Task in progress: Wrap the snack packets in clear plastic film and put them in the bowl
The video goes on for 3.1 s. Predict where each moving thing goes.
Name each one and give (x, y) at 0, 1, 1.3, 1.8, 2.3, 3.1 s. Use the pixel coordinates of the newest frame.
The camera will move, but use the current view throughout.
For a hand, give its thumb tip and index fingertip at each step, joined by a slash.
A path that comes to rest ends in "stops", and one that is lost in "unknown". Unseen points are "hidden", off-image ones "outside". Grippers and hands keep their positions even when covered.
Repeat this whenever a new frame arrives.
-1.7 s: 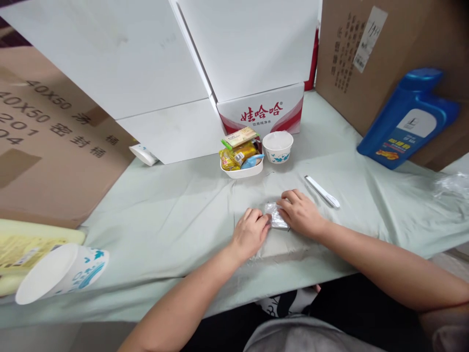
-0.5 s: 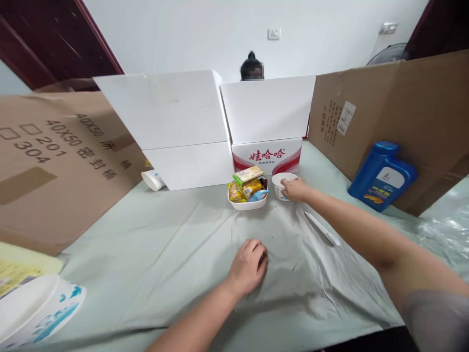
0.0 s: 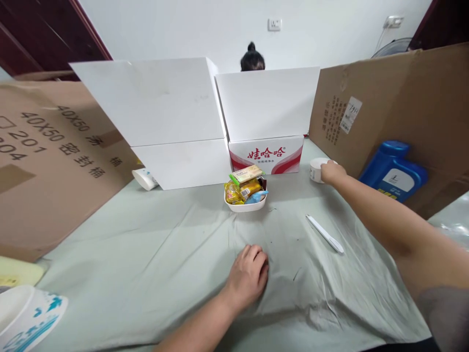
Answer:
small paper cup with teal print: (319, 170) (309, 152) (309, 152) (309, 152) hidden hidden
white bowl of snack packets: (245, 193) (248, 194) (268, 197) (317, 179) (316, 171) (313, 157)
left hand: (263, 266)/(267, 266) (262, 266)/(267, 266) (262, 266)/(268, 264) (262, 267)/(268, 265) (262, 269)/(268, 267) (209, 272)/(210, 262)
right hand: (319, 175)/(319, 163) (263, 206)/(266, 203) (287, 205)/(290, 204) (331, 188)/(336, 189) unknown

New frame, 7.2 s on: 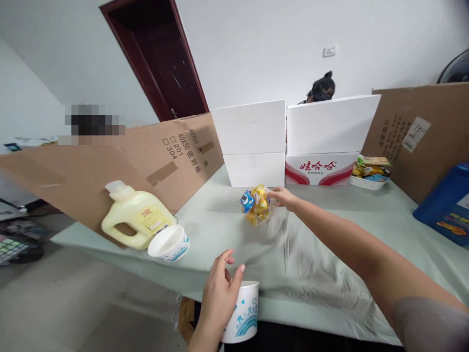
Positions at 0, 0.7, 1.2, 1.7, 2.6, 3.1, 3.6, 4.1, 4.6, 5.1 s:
small paper cup with blue print: (242, 311) (244, 323) (282, 291) (354, 210) (344, 204) (341, 212) (343, 193) (353, 185) (344, 179) (334, 192)
clear plastic bowl: (259, 207) (267, 196) (312, 194) (300, 187) stops
white utility knife: (374, 235) (374, 235) (374, 235) (374, 235) (374, 235) (374, 235) (374, 235) (362, 210) (359, 179) (329, 211)
pile of film-wrapped snacks: (255, 202) (243, 218) stops
yellow snack bar packets: hidden hidden (267, 197) (267, 197) (267, 197) (280, 197) (308, 229) (314, 231) stops
clear plastic film sheet: hidden hidden hidden hidden hidden (281, 196) (309, 227) (314, 229) stops
left hand: (239, 265)/(233, 253) (242, 274)/(239, 268) (259, 257)/(259, 257) (307, 256)/(305, 244) (295, 245)/(297, 238) (275, 199)/(278, 198) (297, 226)/(298, 222) (304, 237)/(307, 226) stops
right hand: (265, 194)/(270, 191) (268, 199)/(268, 184) (323, 201)/(319, 204) (358, 224)/(361, 224) (357, 226)/(362, 210) (357, 233)/(353, 222) (347, 211)/(347, 197) (365, 225)/(360, 219) (349, 184)/(350, 184) (326, 220)/(325, 213)

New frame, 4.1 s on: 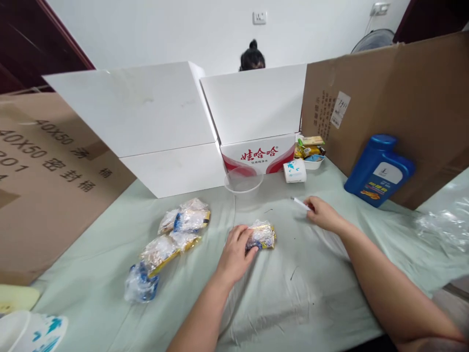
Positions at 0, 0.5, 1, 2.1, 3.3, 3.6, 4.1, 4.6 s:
small paper cup with blue print: (295, 172) (287, 166) (279, 183) stops
white utility knife: (303, 204) (298, 166) (268, 216) (306, 227) stops
yellow snack bar packets: (262, 236) (262, 237) (263, 237) (260, 226) (261, 241) (262, 241) (260, 225) (258, 170)
clear plastic film sheet: (262, 233) (262, 234) (263, 235) (263, 225) (263, 255) (263, 256) (262, 251) (264, 244)
left hand: (252, 246)/(254, 232) (253, 249)/(256, 233) (253, 248)/(254, 229) (228, 233)/(227, 234) (255, 264)/(253, 225) (255, 269)/(243, 221) (254, 274)/(242, 223) (255, 278)/(244, 233)
right hand: (310, 212)/(305, 207) (292, 171)/(293, 170) (271, 220)/(271, 211) (295, 213)/(291, 214) (279, 261)/(278, 263) (278, 264)/(279, 261) (265, 237)/(258, 220) (247, 176)/(256, 167)

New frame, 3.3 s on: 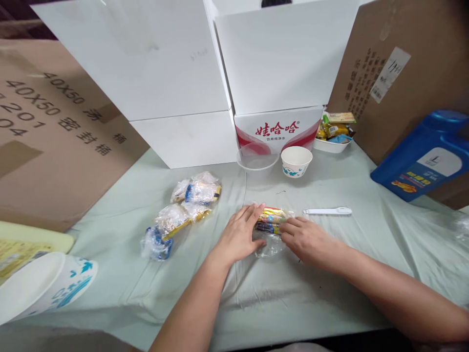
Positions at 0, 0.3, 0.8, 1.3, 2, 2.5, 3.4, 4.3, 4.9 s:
yellow snack bar packets: (271, 221) (272, 221) (270, 205) (273, 146) (257, 161) stops
clear plastic film sheet: (273, 235) (272, 236) (271, 231) (273, 225) (271, 215) (280, 243) (273, 219) (267, 216) (272, 223)
left hand: (263, 242)/(264, 204) (263, 246)/(253, 199) (262, 251)/(252, 201) (262, 255)/(254, 211) (260, 251)/(252, 218) (262, 234)/(263, 220) (240, 221)/(237, 224) (228, 212)/(229, 211) (231, 218)/(233, 221)
right hand: (288, 243)/(287, 244) (288, 246)/(289, 243) (275, 217)/(269, 200) (262, 152)/(272, 142) (280, 251)/(272, 236) (320, 291)/(317, 303) (307, 202)/(308, 202) (316, 224)/(287, 208) (318, 243)/(315, 242)

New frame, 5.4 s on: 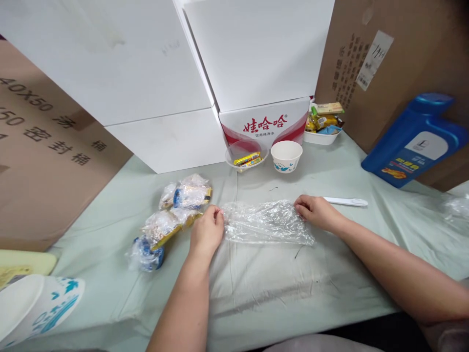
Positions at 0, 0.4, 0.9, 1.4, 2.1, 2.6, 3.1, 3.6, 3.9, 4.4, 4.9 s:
clear plastic film sheet: (265, 222) (263, 220) (265, 220) (274, 223) (274, 215) (272, 218) (273, 219) (278, 217) (298, 256) (288, 238) (287, 235)
left hand: (221, 212)/(222, 216) (222, 211)/(221, 212) (223, 207)/(224, 206) (260, 237)/(258, 212) (247, 242)/(248, 241) (237, 221)/(235, 224) (235, 220)/(232, 218) (241, 225)/(247, 215) (275, 255)/(288, 243) (285, 270)/(304, 257) (285, 271)/(303, 252)
right hand: (297, 207)/(295, 211) (298, 205)/(298, 204) (299, 204)/(301, 205) (287, 220)/(282, 203) (314, 234)/(308, 227) (312, 212)/(312, 213) (306, 206)/(307, 202) (308, 212)/(307, 211) (330, 279)/(311, 273) (288, 201)/(278, 210) (286, 207)/(279, 206)

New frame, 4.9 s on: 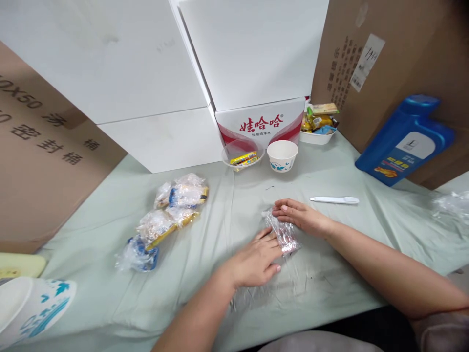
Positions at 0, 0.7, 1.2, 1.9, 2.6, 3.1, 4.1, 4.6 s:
white utility knife: (335, 199) (335, 199) (335, 199) (335, 199) (335, 199) (335, 199) (335, 199) (321, 200)
clear plastic film sheet: (282, 233) (278, 237) (271, 229) (276, 231) (269, 230) hidden hidden hidden
film-wrapped blue and yellow snack: (185, 195) (185, 195) (185, 195) (185, 195) (185, 195) (185, 195) (246, 206) (267, 212)
left hand: (281, 269)/(298, 250) (257, 234)/(270, 230) (265, 232)/(267, 230) (256, 232)/(270, 233) (259, 235)/(264, 238) (262, 238)/(262, 236) (257, 228)/(264, 222) (261, 232)/(270, 215)
right hand: (281, 206)/(275, 205) (283, 213)/(272, 200) (283, 251)/(282, 256) (278, 221)/(275, 220) (278, 238)/(274, 240) (280, 143)/(278, 146) (251, 206)/(249, 204) (332, 202)/(320, 198)

